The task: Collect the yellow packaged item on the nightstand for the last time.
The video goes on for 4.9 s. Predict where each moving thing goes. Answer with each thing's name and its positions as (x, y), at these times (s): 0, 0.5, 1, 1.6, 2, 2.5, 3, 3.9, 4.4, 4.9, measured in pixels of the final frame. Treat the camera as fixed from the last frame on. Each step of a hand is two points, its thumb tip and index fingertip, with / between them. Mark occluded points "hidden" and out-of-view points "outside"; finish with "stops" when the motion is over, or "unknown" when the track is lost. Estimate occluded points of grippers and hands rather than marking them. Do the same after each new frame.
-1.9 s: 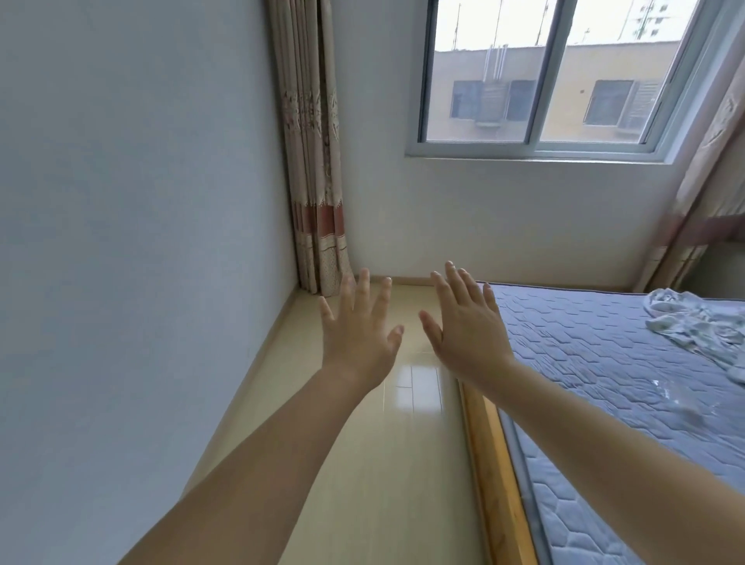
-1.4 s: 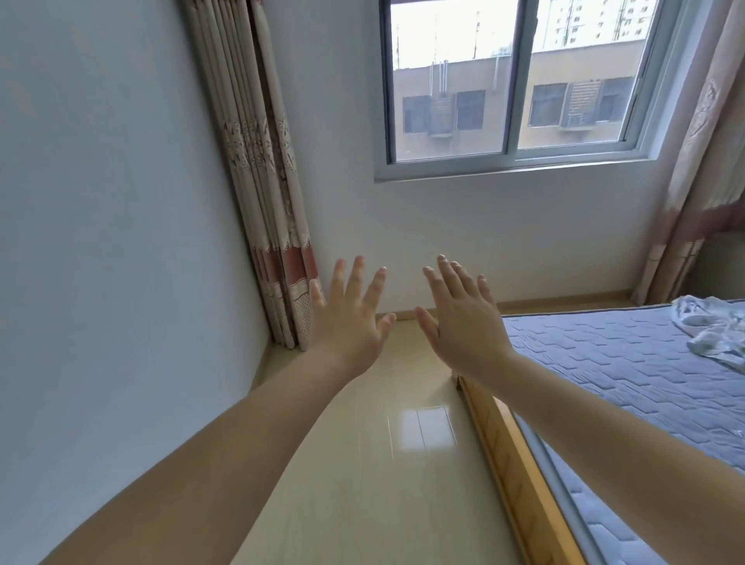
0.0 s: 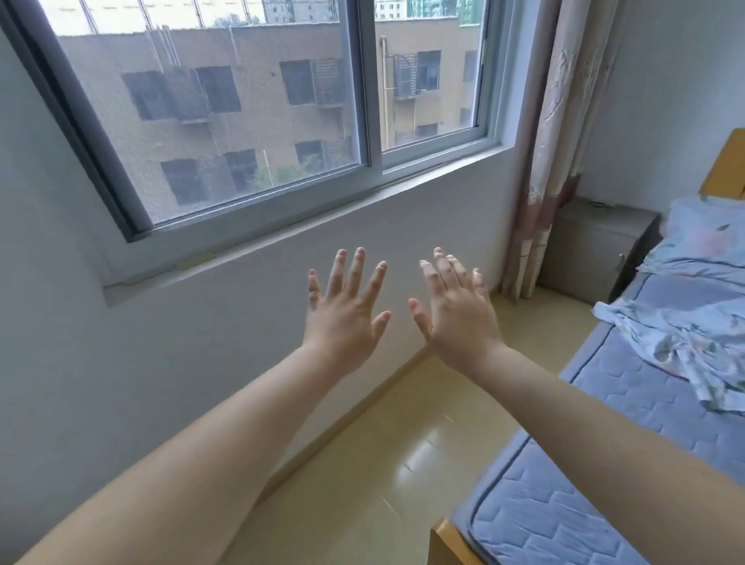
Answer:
pair of yellow packets: hidden (604, 204) (604, 204) (604, 204) (604, 204) (604, 204) (604, 203) (622, 216) (624, 219) (621, 210)
left hand: (391, 303)/(382, 253) (441, 191)/(444, 165) (531, 165)/(538, 145) (602, 149)/(608, 135) (629, 147)/(634, 137) (609, 173)/(607, 166) (593, 209)/(587, 202) (607, 209)/(609, 202) (600, 208)/(600, 209) (609, 197)/(612, 195)
right hand: (414, 296)/(425, 260) (453, 182)/(471, 175) (541, 160)/(559, 156) (614, 144)/(627, 137) (641, 145)/(652, 140) (626, 176)/(632, 173) (603, 201)/(606, 198) (622, 208)/(626, 208) (622, 212)/(623, 212) (621, 200)/(622, 201)

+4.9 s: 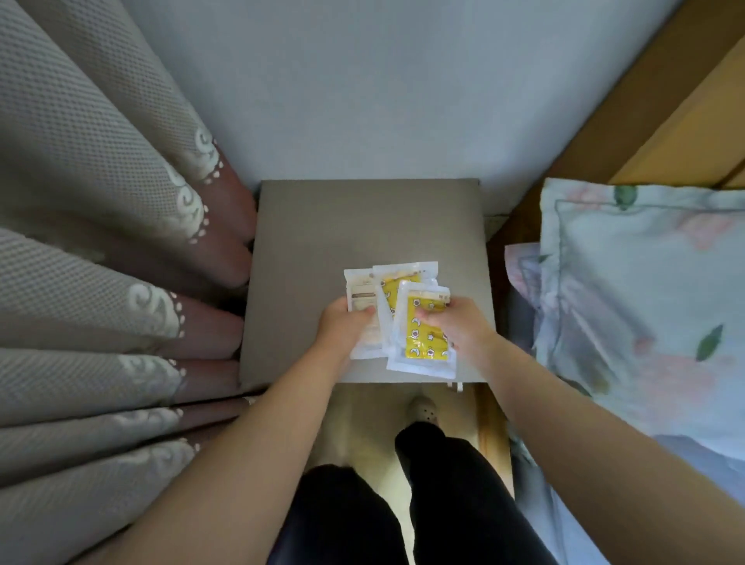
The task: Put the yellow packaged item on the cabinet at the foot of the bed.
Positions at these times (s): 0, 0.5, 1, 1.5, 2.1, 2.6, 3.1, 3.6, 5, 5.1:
yellow packet with white printed back: (363, 310) outside outside hidden hidden hidden hidden hidden hidden hidden
pair of yellow packets: (421, 323) outside outside hidden hidden hidden hidden hidden hidden hidden
left hand: (372, 311)/(378, 303) outside outside unknown
right hand: (412, 311)/(416, 308) outside outside unknown

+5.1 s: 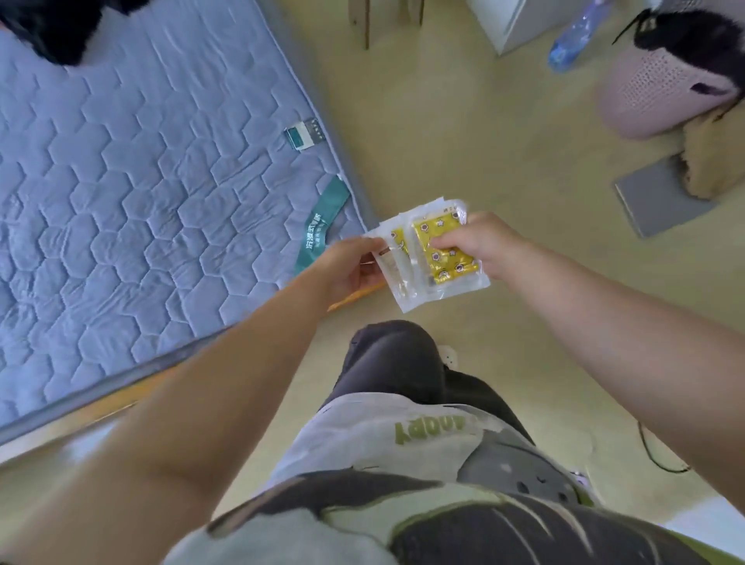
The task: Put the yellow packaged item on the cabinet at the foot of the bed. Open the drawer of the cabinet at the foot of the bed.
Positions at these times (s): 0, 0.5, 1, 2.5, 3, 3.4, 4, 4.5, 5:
yellow packet with white printed back: (390, 266) (408, 61) outside outside outside outside stops
pair of yellow packets: (440, 248) (441, 30) outside outside outside outside stops
left hand: (384, 248)/(388, 247) (392, 49)/(398, 46) outside outside outside outside outside outside outside
right hand: (426, 247)/(435, 243) (427, 23)/(434, 25) outside outside outside outside outside outside outside

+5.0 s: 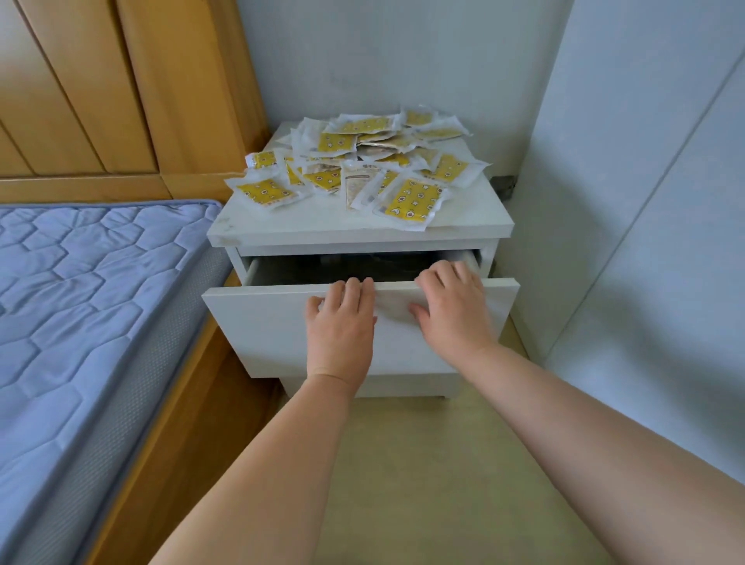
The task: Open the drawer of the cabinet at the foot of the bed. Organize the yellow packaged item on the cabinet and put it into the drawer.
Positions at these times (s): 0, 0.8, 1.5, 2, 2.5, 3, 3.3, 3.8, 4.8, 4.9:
yellow packet with white printed back: (359, 188) (359, 188) (359, 188) (359, 188) (359, 188) (362, 179) (366, 173) stops
pair of yellow packets: (410, 200) (410, 200) (410, 200) (410, 200) (410, 200) (410, 181) (406, 167) (398, 129) stops
white cabinet drawer: (367, 326) (363, 397) (360, 391) (379, 409) stops
yellow packet with clear edges: (451, 169) (451, 169) (451, 169) (451, 169) (451, 169) (451, 169) (451, 169) (455, 174) (467, 164) (425, 203)
left hand: (370, 320)/(361, 279) (388, 502)/(378, 480) (390, 512)/(372, 496) (390, 353)/(394, 355) (359, 227)/(346, 190) (378, 180)/(332, 177) (382, 197)/(357, 188) (375, 198)/(360, 181) stops
right hand: (415, 306)/(425, 291) (440, 512)/(459, 488) (445, 518)/(454, 484) (440, 339)/(439, 348) (430, 219)/(441, 185) (405, 208)/(440, 181) (399, 214)/(433, 193) (462, 170)/(470, 198) (469, 162)/(474, 155) (431, 188)/(444, 191)

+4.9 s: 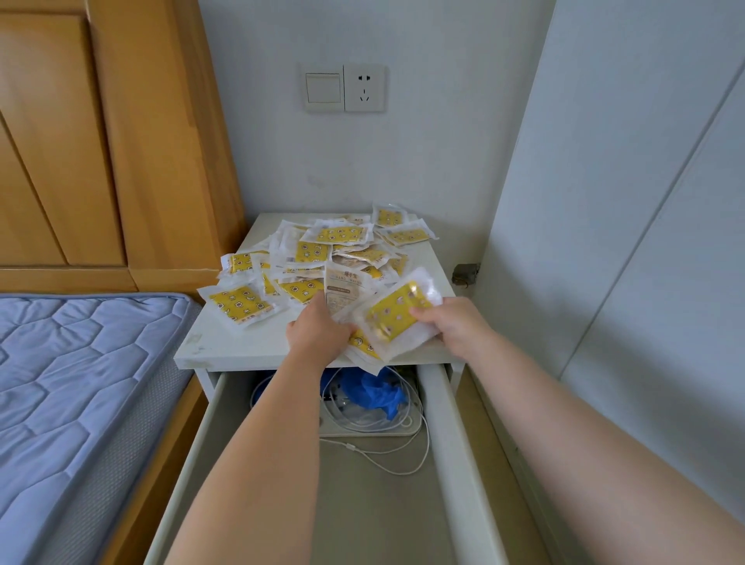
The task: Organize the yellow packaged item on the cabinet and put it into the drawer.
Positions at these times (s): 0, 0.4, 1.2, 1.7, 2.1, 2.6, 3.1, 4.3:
yellow packet with white printed back: (345, 290) (343, 294) (304, 437) (286, 475) (241, 452) (252, 487) (264, 523) (262, 482)
pair of yellow packets: (367, 344) (371, 349) outside outside (362, 545) outside outside outside
yellow packet with clear edges: (397, 312) (379, 324) (380, 458) (331, 458) (282, 437) (271, 475) (287, 494) (281, 474)
left hand: (355, 319)/(338, 299) (349, 311)/(346, 294) (320, 460)/(315, 438) (300, 434)/(315, 446) (264, 443)/(252, 441) (259, 477)/(256, 447) (274, 504)/(278, 475) (262, 469)/(266, 461)
right hand: (403, 310)/(414, 307) (391, 317)/(402, 310) (388, 467)/(396, 450) (377, 507)/(348, 480) (388, 471)/(401, 484) (346, 545)/(353, 523) (324, 436)/(321, 449) (322, 476)/(282, 486)

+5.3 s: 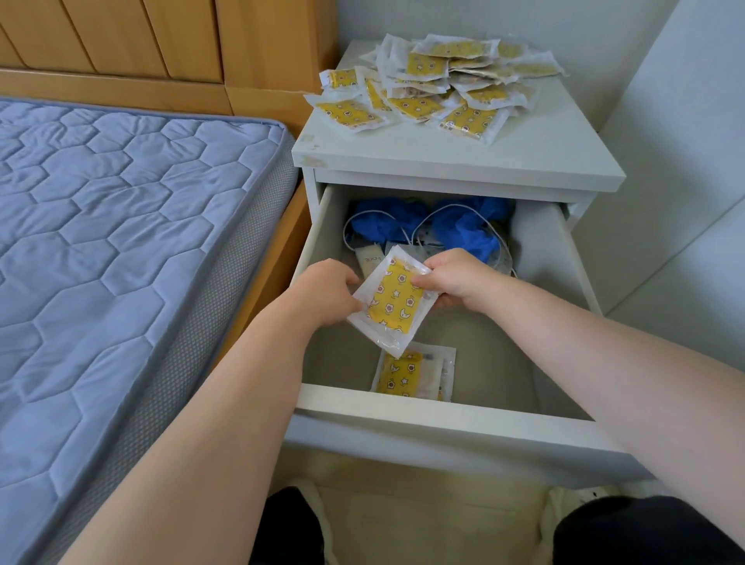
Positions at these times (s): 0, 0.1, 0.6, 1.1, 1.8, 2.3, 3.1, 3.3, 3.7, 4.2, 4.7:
yellow packet with white printed back: (393, 299) (383, 308) (357, 369) (350, 379) (352, 378) (348, 378) (348, 381) (346, 381) (347, 375) (347, 375) hidden
pair of yellow packets: (412, 374) (412, 374) (412, 374) (405, 384) (414, 390) (407, 374) (401, 387) (400, 387) (402, 384) (402, 384) hidden
yellow packet with clear edges: (396, 305) (384, 314) (357, 372) (350, 382) (352, 381) (348, 381) (348, 384) (346, 384) (347, 377) (347, 377) hidden
left hand: (363, 303)/(358, 279) (349, 311)/(351, 294) (364, 345)/(370, 306) (349, 374)/(369, 335) (353, 373)/(357, 348) (348, 363)/(357, 343) (359, 365)/(352, 347) (341, 366)/(343, 344) (390, 301)/(386, 295) (406, 135)/(414, 116) (431, 122)/(419, 73)
right hand: (410, 280)/(409, 282) (397, 290)/(400, 291) (407, 329)/(425, 319) (400, 375)/(414, 351) (413, 386)/(408, 355) (420, 357)/(415, 347) (393, 374)/(412, 352) (397, 380)/(403, 351) (428, 304)/(428, 294) (502, 147)/(509, 129) (510, 88)/(548, 71)

